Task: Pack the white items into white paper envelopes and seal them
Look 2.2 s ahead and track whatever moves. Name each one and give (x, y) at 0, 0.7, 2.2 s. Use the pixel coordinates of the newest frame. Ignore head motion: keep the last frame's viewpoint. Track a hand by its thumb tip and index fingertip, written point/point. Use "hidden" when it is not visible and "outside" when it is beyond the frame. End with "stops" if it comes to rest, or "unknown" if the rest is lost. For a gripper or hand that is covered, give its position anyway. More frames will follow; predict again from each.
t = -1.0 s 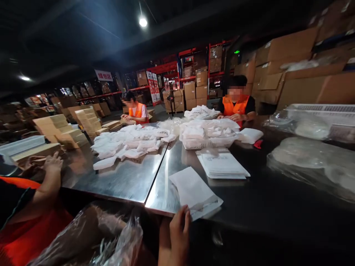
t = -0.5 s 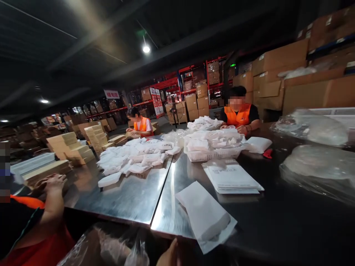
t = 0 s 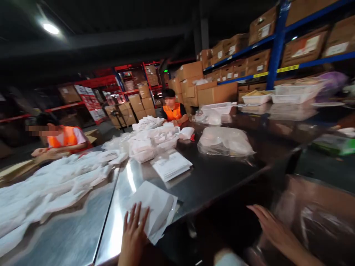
left hand: (142, 225)/(148, 210) (148, 236)/(151, 227) (134, 224)/(137, 237)
right hand: (245, 211)/(234, 201) (168, 208)/(157, 218) (164, 196)/(169, 206)

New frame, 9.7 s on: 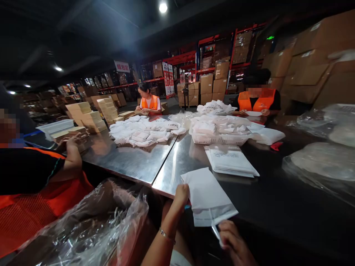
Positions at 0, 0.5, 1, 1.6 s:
white paper envelope: (207, 195) (210, 202) (213, 199) (206, 191)
left hand: (189, 182)/(191, 191) (183, 192)/(185, 186) (197, 203)/(206, 199) (189, 190)/(192, 200)

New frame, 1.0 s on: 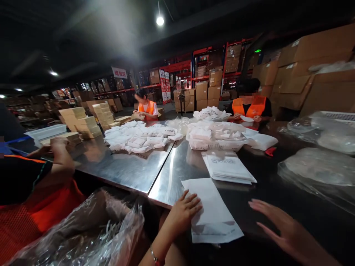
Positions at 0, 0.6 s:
white paper envelope: (211, 209) (204, 201)
left hand: (195, 213)/(204, 209) (187, 200)/(190, 210)
right hand: (245, 223)/(237, 209) (220, 202)/(221, 213)

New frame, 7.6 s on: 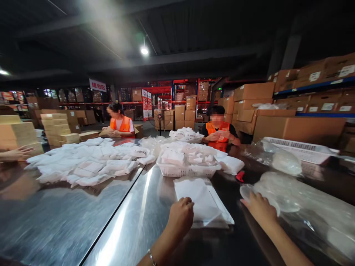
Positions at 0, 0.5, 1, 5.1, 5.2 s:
white paper envelope: (200, 201) (199, 201) (200, 203) outside outside
round translucent white item: (258, 199) (262, 199) (215, 231) hidden hidden
left hand: (188, 208)/(193, 209) (188, 208)/(193, 210) (191, 214)/(201, 202) (155, 254)/(166, 233) (184, 248)/(193, 232)
right hand: (243, 198)/(247, 198) (258, 182)/(259, 188) (230, 223)/(221, 228) unknown

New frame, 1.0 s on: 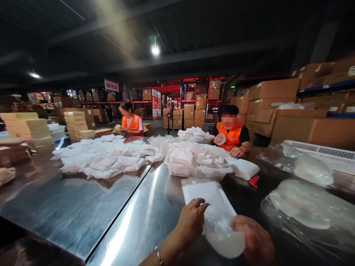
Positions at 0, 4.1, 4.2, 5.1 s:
white paper envelope: (209, 205) outside outside outside
left hand: (199, 215)/(209, 204) (162, 250)/(173, 231) (191, 249)/(201, 234) outside

